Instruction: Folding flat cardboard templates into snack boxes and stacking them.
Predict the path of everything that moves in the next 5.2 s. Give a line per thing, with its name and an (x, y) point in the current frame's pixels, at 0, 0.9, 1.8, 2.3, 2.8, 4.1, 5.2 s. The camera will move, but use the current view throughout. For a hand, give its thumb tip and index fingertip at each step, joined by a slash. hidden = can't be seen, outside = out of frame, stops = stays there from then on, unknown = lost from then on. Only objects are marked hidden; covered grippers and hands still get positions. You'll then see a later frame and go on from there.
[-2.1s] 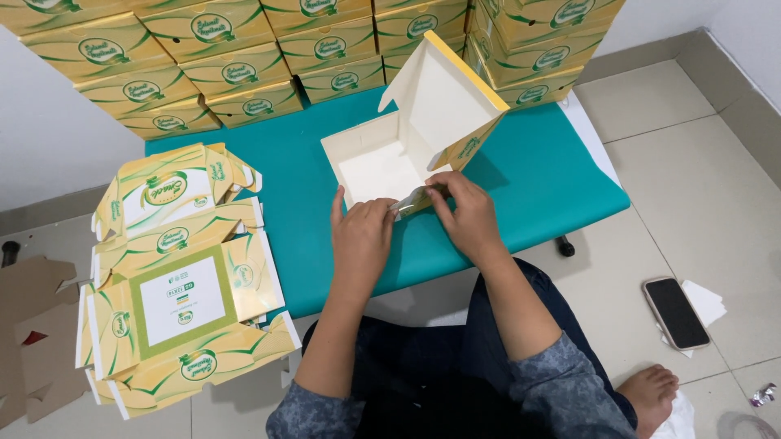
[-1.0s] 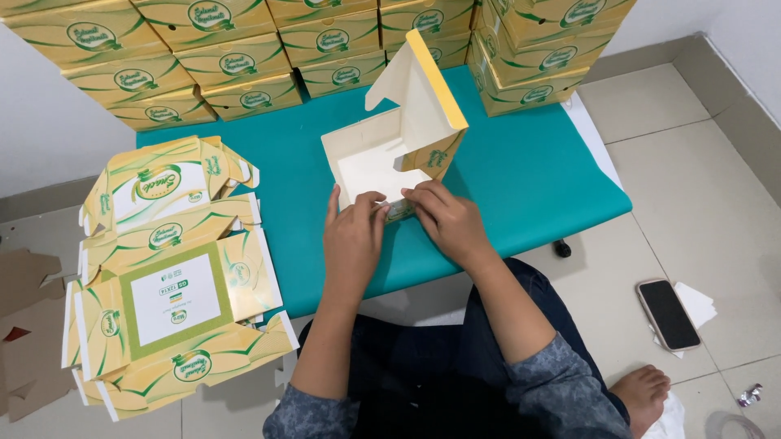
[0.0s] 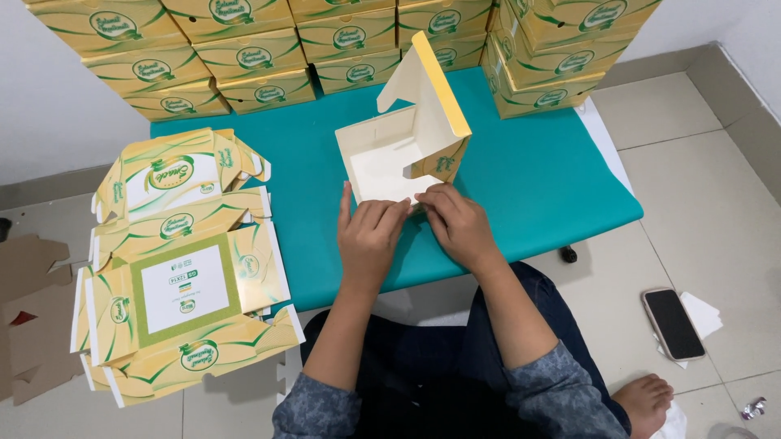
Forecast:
yellow snack box: (405, 146) (397, 187) (403, 199) stops
left hand: (407, 207)/(404, 203) (324, 177)/(309, 140) (364, 193)/(347, 149) (361, 196)/(348, 153) (363, 202)/(349, 154) (372, 252)/(372, 238) (377, 252)/(373, 243)
right hand: (427, 204)/(417, 198) (480, 148)/(462, 179) (451, 189)/(447, 143) (457, 198)/(447, 151) (457, 199)/(444, 153) (462, 219)/(456, 207) (467, 218)/(455, 210)

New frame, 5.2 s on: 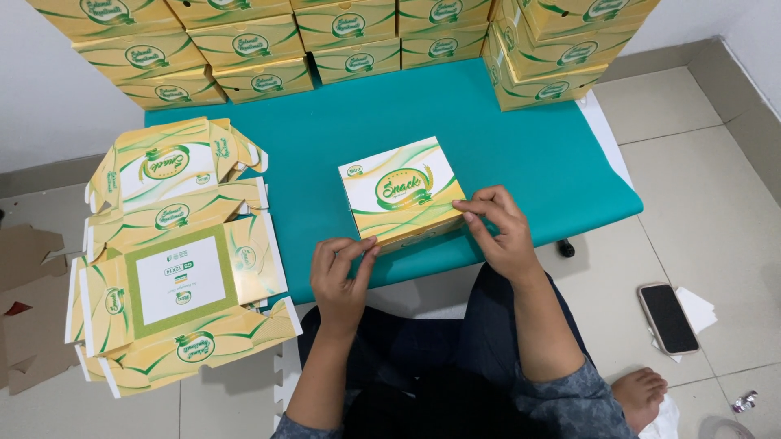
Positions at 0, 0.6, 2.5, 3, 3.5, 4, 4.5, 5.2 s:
flat yellow snack box template: (176, 248) (176, 248) (176, 248) (192, 240) (172, 246) (377, 158) (431, 182) (422, 173)
left hand: (376, 244)/(373, 236) (380, 251)/(356, 217) (393, 358)/(393, 356) (380, 379)/(376, 373) (389, 383)/(387, 374) (420, 335)/(407, 301) (392, 292)/(401, 261) (459, 274)/(436, 223)
right hand: (467, 211)/(454, 203) (456, 223)/(451, 213) (65, 8)/outside (244, 351)/(198, 308) (212, 323)/(216, 318) (455, 245)/(458, 229) (504, 251)/(508, 275) (451, 210)/(451, 188)

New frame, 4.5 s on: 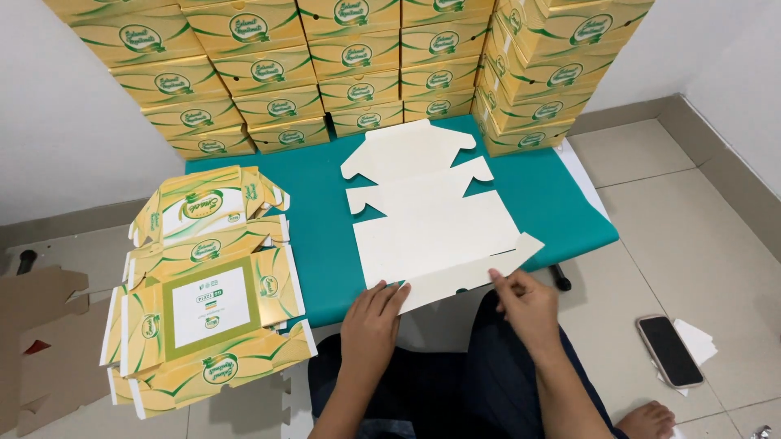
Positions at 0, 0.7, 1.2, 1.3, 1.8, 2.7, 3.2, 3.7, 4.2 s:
flat yellow snack box template: (430, 217) (422, 209) (422, 207) (421, 208) (424, 207) (423, 206) (419, 214) (418, 199) (407, 205)
left hand: (398, 314)/(405, 285) (457, 297)/(435, 251) (443, 303)/(423, 250) (446, 304)/(421, 249) (435, 311)/(408, 252) (433, 292)/(407, 253) (435, 305)/(413, 260) (428, 241)/(425, 208) (417, 234)/(408, 212)
right hand: (496, 275)/(501, 297) (448, 240)/(447, 222) (428, 281)/(431, 247) (439, 273)/(446, 244) (424, 284)/(423, 252) (467, 272)/(458, 240) (465, 261)/(453, 245) (431, 197)/(430, 179) (412, 197)/(411, 180)

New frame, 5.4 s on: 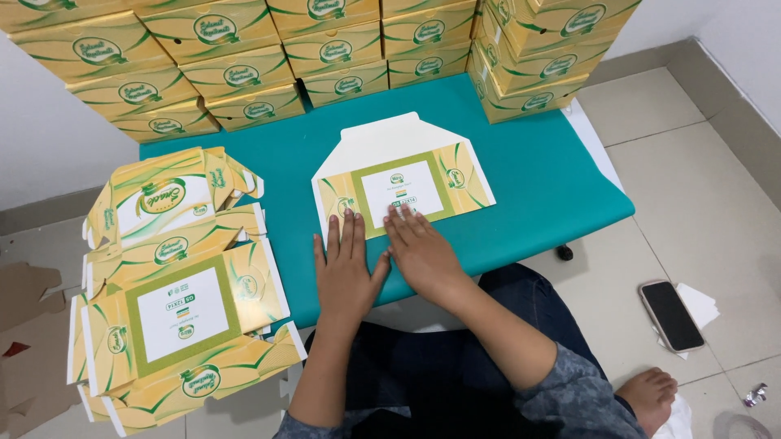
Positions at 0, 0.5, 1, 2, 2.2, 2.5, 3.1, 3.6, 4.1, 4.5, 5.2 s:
flat yellow snack box template: (400, 180) (406, 178) (408, 181) (423, 196) (428, 200) (411, 193) (408, 195) (407, 193) (403, 193) (406, 194) (465, 158)
left hand: (384, 252)/(361, 216) (374, 252)/(364, 216) (376, 247)/(327, 219) (362, 267)/(330, 238) (361, 252)/(356, 229) (353, 234)/(344, 214) (434, 285)/(407, 242) (436, 290)/(408, 242) (425, 305)/(405, 242) (431, 306)/(408, 243) (441, 311)/(406, 242)
right hand: (385, 249)/(380, 223) (399, 245)/(387, 225) (483, 209)/(507, 183) (520, 209)/(523, 190) (521, 203)/(540, 179) (455, 243)/(445, 222) (430, 254)/(422, 228) (454, 244)/(458, 218) (492, 226)/(492, 206) (483, 167)/(495, 158) (555, 146)/(558, 135)

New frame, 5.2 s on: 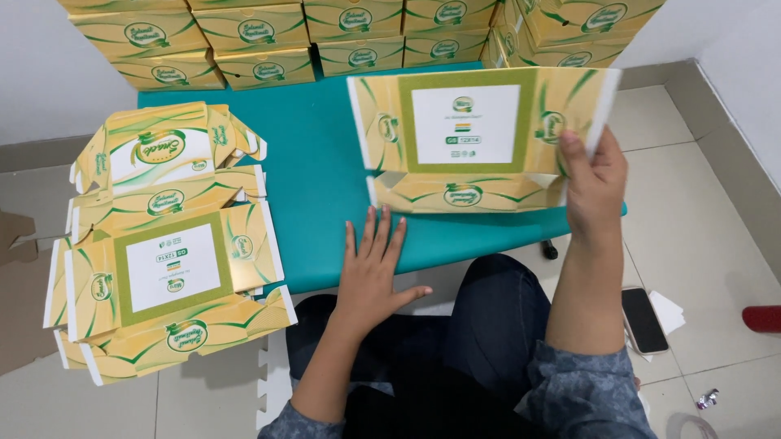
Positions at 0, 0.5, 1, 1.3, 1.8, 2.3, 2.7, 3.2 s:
flat yellow snack box template: (476, 140) (448, 182) (430, 186) (445, 185) (432, 180) (426, 190) stops
left hand: (433, 292)/(406, 220) (430, 288)/(402, 228) (391, 308)/(374, 276) (354, 286)/(351, 268) (332, 250)/(326, 242) (333, 255)/(327, 241) (348, 278)/(334, 240) (350, 279)/(345, 237)
right hand: (568, 137)/(571, 127) (422, 255)/(412, 239) (399, 279)/(392, 247) (403, 269)/(396, 234) (380, 286)/(403, 236) (360, 274)/(354, 239) (348, 280)/(342, 237) (399, 280)/(383, 253)

